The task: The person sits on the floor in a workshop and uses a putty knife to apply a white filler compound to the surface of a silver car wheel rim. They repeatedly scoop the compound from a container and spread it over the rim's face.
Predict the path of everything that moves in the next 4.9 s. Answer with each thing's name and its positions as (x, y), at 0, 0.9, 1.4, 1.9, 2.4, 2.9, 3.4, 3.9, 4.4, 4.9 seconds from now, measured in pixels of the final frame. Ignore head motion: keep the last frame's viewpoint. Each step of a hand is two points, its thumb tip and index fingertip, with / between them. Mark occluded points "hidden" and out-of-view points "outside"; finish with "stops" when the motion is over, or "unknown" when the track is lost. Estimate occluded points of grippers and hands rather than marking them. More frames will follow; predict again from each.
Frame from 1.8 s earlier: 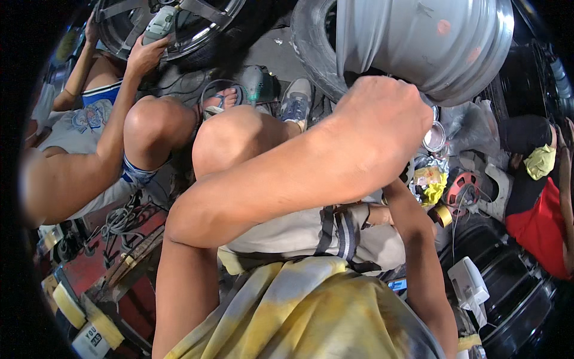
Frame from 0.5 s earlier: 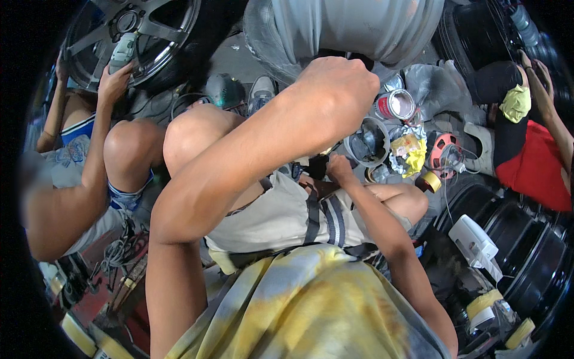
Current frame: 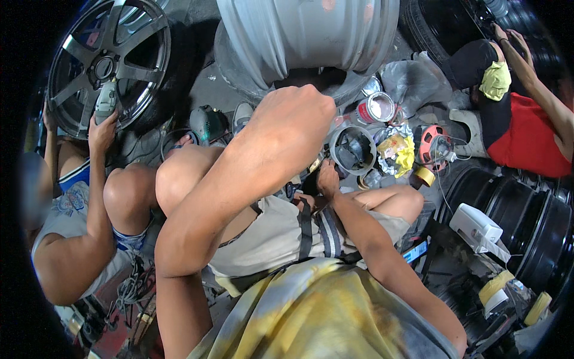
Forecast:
narrow putty knife: hidden (325, 167) (315, 157) (304, 139) (331, 164) hidden hidden hidden (319, 161) (319, 161)
yellow-stained square scraper: (316, 164) (336, 165) (327, 165) (312, 167) (339, 164) (338, 158) (333, 157) (313, 140) stops
translucent plastic bag: (414, 83) (414, 83) (414, 83) (414, 83) (414, 83) (414, 83) (414, 83) (414, 83) (401, 76) (408, 88)
left hand: (320, 130)/(314, 117) (329, 171)/(321, 164) (318, 165)/(312, 156) (299, 144)/(300, 133) (331, 174)/(334, 158) (344, 155)/(340, 154) (336, 156)/(334, 153) (337, 163)/(322, 160) (319, 188)/(315, 176) (340, 184)/(339, 164)
right hand: (322, 167)/(324, 164) (349, 170)/(345, 166) (331, 162)/(328, 157) (332, 163)/(329, 158) (344, 165)/(348, 150) (356, 167)/(357, 149) (353, 167)/(351, 156) (403, 108)/(408, 106) (407, 104)/(411, 95) (407, 104)/(416, 97)

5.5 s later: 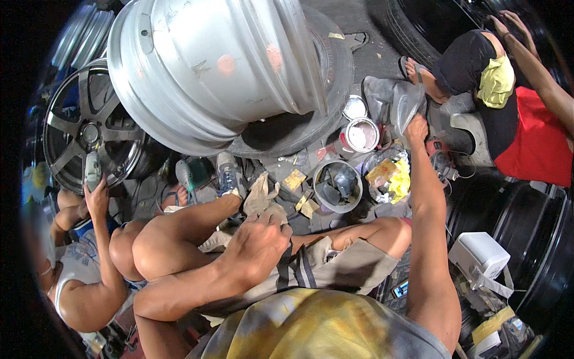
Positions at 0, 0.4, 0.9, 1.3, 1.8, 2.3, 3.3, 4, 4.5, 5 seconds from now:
narrow putty knife: (304, 199) (304, 199) (304, 199) (304, 199) (302, 196) (319, 188) (371, 165) (378, 141) (404, 150) (394, 175)
gray metal mixing plate: hidden hidden (370, 180) (314, 159) (279, 162) hidden hidden hidden (360, 135) (379, 135)
translucent plastic bag: (401, 103) (403, 108) (411, 115) stops
left hand: (279, 246)/(282, 232) (283, 243)/(283, 231) (335, 201)/(338, 173) (302, 155)/(309, 143) (278, 155)/(272, 145) (310, 213)/(306, 206) (297, 222)/(301, 218) (322, 168)/(320, 166) (357, 122)/(354, 121) (376, 123)/(377, 132)
right hand: (413, 116)/(414, 118) (430, 112)/(432, 114) (379, 181)/(377, 174) (362, 165)/(360, 161) (295, 191)/(302, 192) (299, 191)/(310, 184) (373, 165)/(375, 163) (379, 135)/(380, 135) (417, 154)/(410, 154) (403, 189)/(407, 180)

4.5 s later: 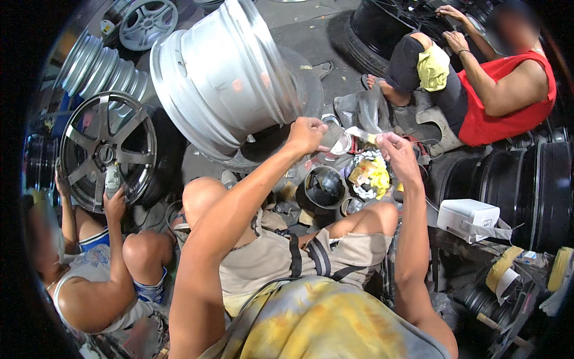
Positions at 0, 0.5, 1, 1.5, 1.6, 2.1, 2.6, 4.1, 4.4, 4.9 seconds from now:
narrow putty knife: (366, 136) (352, 148) (345, 154) (372, 172) (372, 177) (371, 171) (376, 178) (329, 171) (326, 176) (335, 169)
gray metal mixing plate: (333, 136) (342, 126) (341, 119) (343, 107) (341, 107) (328, 110) (328, 111) (332, 125) stops
left hand: (328, 125)/(327, 127) (337, 118)/(340, 125) (335, 112)/(339, 120) (335, 98)/(339, 104) (333, 97)/(336, 103) (322, 100)/(324, 105) (325, 101)/(327, 107) (334, 109)/(332, 105) (328, 105)/(328, 102) (328, 109)/(330, 108)
right hand: (379, 139)/(375, 141) (368, 160)/(368, 150) (356, 161)/(357, 149) (378, 174)/(379, 167) (378, 178)/(379, 172) (375, 175)/(376, 171) (378, 173)/(377, 174) (374, 162)/(372, 147) (371, 162)/(369, 146) (375, 154)/(373, 143)

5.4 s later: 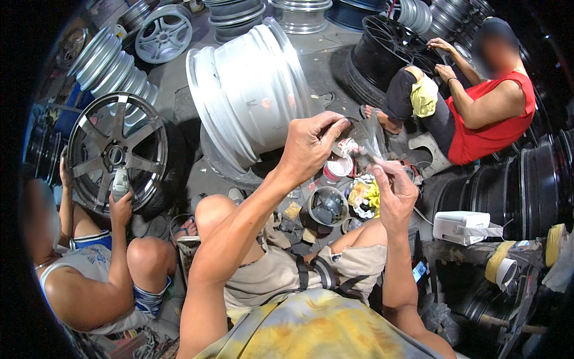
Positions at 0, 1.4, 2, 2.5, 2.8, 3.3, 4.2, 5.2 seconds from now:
narrow putty knife: (367, 162) (358, 155) (358, 170) (359, 167) (366, 167) (361, 156) (378, 157) (359, 166)
gray metal mixing plate: (345, 140) (351, 140) (347, 144) (349, 148) (352, 151) (355, 142) (352, 143) (349, 139)
left hand: (346, 122)/(346, 121) (346, 127)/(350, 137) (347, 129)/(345, 129) (351, 133)/(349, 135) (355, 137)/(353, 139) (352, 130)/(353, 140) (351, 129)/(349, 131) (345, 123)/(349, 132)
right hand: (373, 170)/(373, 162) (365, 169)/(368, 159) (369, 180)/(371, 172) (370, 176)/(372, 170) (370, 173)/(370, 170) (369, 171)/(373, 163) (380, 172)/(382, 166) (370, 183)/(373, 175)

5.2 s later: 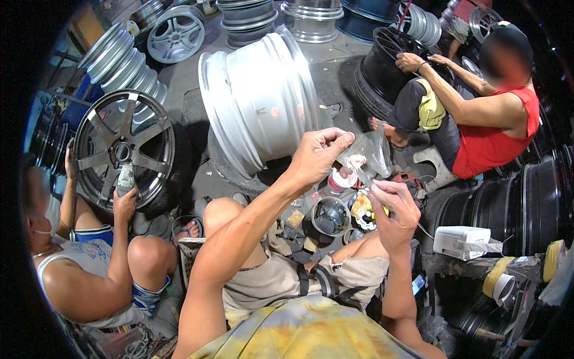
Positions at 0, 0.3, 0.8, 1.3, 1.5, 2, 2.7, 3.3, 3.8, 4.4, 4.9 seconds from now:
narrow putty knife: (364, 179) (365, 179) (376, 173) (370, 176) (358, 163) (367, 174) (339, 149) (339, 135) (368, 117) (310, 141) (301, 149)
gray metal mixing plate: (355, 152) (358, 154) (359, 158) (355, 152) (352, 152) (360, 155) (234, 169) (254, 145) (258, 131) (280, 121) (292, 128)
left hand: (352, 135)/(356, 145) (356, 138)/(355, 141) (358, 144)/(357, 146) (351, 136)/(352, 140) (351, 139)/(354, 147) (356, 139)/(360, 146) (230, 160)/(226, 158) (248, 133)/(243, 137) (251, 119)/(250, 125) (277, 106)/(282, 120) (291, 113)/(294, 125)
right hand: (373, 196)/(377, 188) (372, 192)/(374, 185) (380, 184)/(383, 177) (376, 187)/(379, 182) (365, 182)/(367, 171) (379, 179)/(376, 175) (322, 153)/(335, 141) (326, 133)/(335, 139) (367, 117)/(358, 124) (330, 147)/(326, 138) (321, 160)/(313, 146)

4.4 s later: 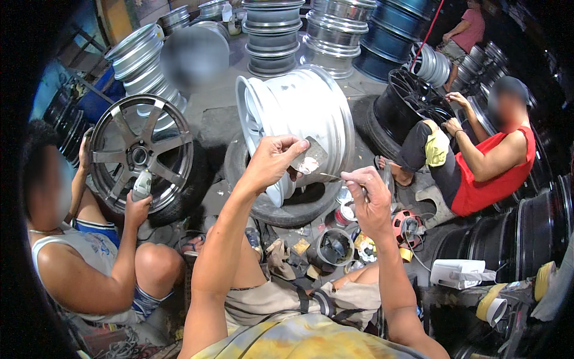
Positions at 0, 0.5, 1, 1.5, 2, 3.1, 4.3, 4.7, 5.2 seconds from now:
narrow putty knife: (334, 177) (325, 183) (336, 166) (330, 162) (320, 149) (322, 151) (324, 150) (324, 149) (327, 164)
gray metal mixing plate: (309, 156) (318, 163) (296, 138) (286, 133) (289, 135) (292, 136) (297, 138) (296, 138) (292, 139)
left hand: (308, 142)/(310, 155) (319, 150)/(319, 161) (290, 125)/(294, 133) (278, 119)/(284, 127) (282, 123)/(287, 131) (284, 125)/(290, 133) stops
right hand: (350, 183)/(348, 175) (341, 194)/(335, 181) (336, 174)/(335, 166) (328, 167)/(332, 160) (319, 159)/(325, 152) (321, 162)/(327, 152) (323, 161)/(329, 152) (321, 160)/(329, 151) (326, 166)/(328, 158)

